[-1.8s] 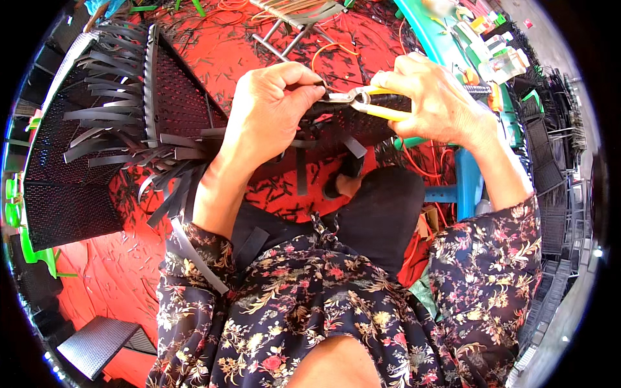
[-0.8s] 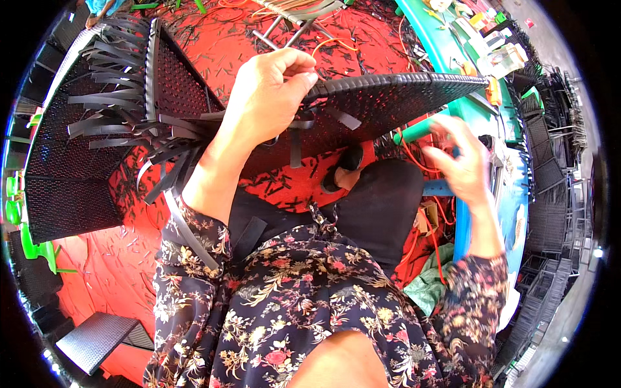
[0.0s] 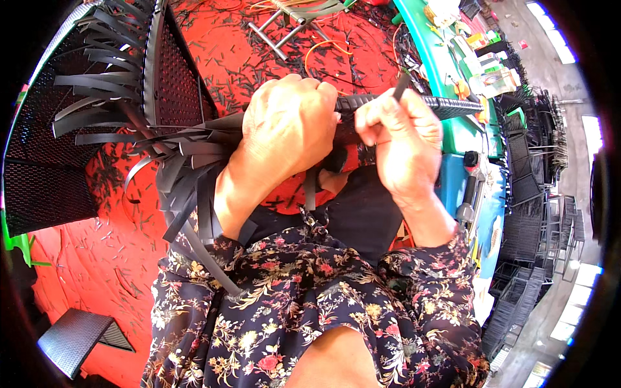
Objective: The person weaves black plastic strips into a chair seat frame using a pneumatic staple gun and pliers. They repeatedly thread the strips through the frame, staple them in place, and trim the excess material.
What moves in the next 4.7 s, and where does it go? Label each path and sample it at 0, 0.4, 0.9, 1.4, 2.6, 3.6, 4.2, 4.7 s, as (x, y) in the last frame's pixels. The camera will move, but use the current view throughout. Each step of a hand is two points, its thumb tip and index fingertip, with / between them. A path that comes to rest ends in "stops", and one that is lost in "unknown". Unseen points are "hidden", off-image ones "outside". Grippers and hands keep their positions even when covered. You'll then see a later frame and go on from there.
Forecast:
black woven chair frame: (342, 126) (351, 126) (343, 121) (337, 125) (334, 129) (278, 178) (272, 182) (261, 177)
black plastic strip: (399, 89) (349, 76) (294, 59) hidden hidden (363, 175) (372, 171) (352, 150)
left hand: (328, 113)/(324, 100) (334, 121)/(325, 108) (320, 117)/(333, 91) (321, 112)/(331, 95) (313, 125)/(335, 96) (349, 226)/(366, 190) (355, 223)/(366, 186) (341, 189)/(359, 164)
right hand: (384, 93)/(376, 115) (325, 38)/(338, 59) (292, 73)/(314, 75) (336, 91)/(307, 74) (323, 99)/(315, 95) (370, 163)/(354, 156) (364, 162)/(363, 154) (363, 137)/(343, 129)

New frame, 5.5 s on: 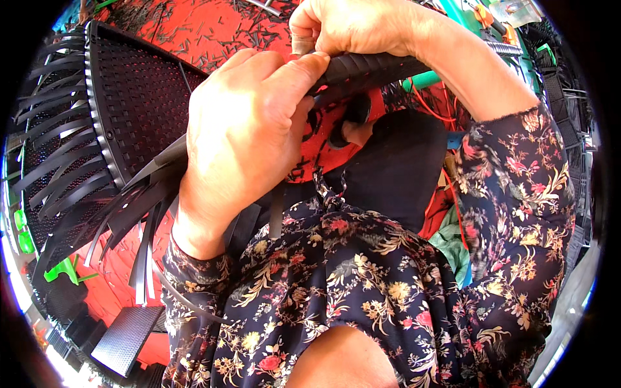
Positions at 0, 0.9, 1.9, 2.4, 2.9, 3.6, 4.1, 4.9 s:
black woven chair frame: (330, 82) (326, 96) (290, 108) (310, 101) (321, 104) (323, 96) (317, 91) (313, 92)
black plastic strip: hidden hidden (289, 77) (313, 75) (315, 55) (314, 47) (306, 41) hidden
left hand: (296, 98)/(319, 57) (287, 107)/(303, 72) (283, 87)/(296, 51) (293, 85)/(300, 53) (318, 78)/(294, 58) (311, 72)/(283, 47) (314, 59)/(280, 44) (288, 61)/(286, 32)
right hand: (321, 63)/(302, 61) (309, 74)/(297, 76) (310, 94)/(298, 74) (328, 87)/(340, 86) (307, 34)/(312, 26) (300, 26)/(304, 24) (295, 21)/(301, 17) (286, 22)/(289, 20)

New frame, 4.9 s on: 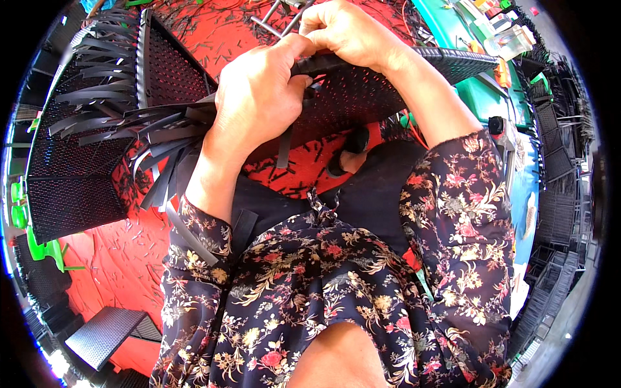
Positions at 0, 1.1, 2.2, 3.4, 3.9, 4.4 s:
black woven chair frame: (320, 109) (320, 112) (295, 178) (350, 124) (345, 115) (352, 111)
grey pneumatic staple gun: (500, 147) (500, 147) hidden (511, 141) (501, 151) (503, 160)
left hand: (301, 78)/(303, 51) (305, 80)/(300, 65) (338, 239)/(349, 204) (314, 130)/(319, 111) (332, 124)/(332, 105) (340, 118)/(339, 104)
right hand: (303, 42)/(306, 40) (306, 15)/(306, 17) (382, 214)/(397, 182) (491, 131)/(514, 127) (490, 160)/(502, 165) (496, 181)/(497, 178)

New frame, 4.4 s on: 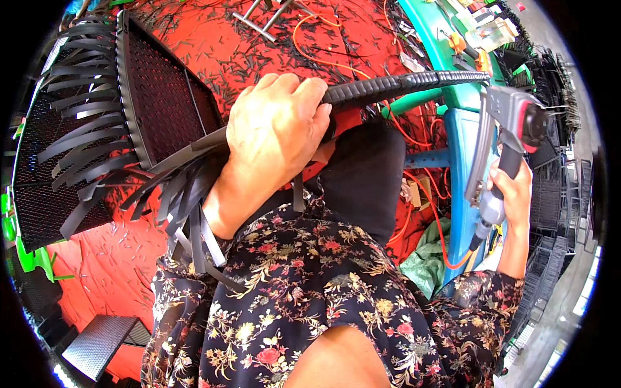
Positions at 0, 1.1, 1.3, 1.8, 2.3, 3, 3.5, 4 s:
black woven chair frame: (335, 97) (226, 152) (226, 151) (234, 154) (331, 111) (308, 90) (299, 76) (245, 99)
yellow-handled pliers: (505, 212) (505, 212) (505, 212) (505, 212) (505, 212) (505, 212) (499, 199) (532, 149)
grey pneumatic staple gun: (506, 145) (461, 162) (462, 165) (455, 174) (516, 152) (485, 133) stops
left hand: (320, 106)/(319, 90) (331, 114)/(334, 91) (330, 115)/(334, 94) (328, 121)/(338, 98) (316, 108)/(320, 87) (214, 55)/(209, 36) (189, 45)/(190, 21) (218, 31)/(225, 22)
right hand: (495, 166)/(495, 162) (447, 241)/(447, 224) (448, 242)/(449, 225) (444, 234)/(445, 222) (509, 177)/(501, 169) (474, 124)/(489, 120) (489, 200)/(501, 205) (518, 156)/(526, 141)

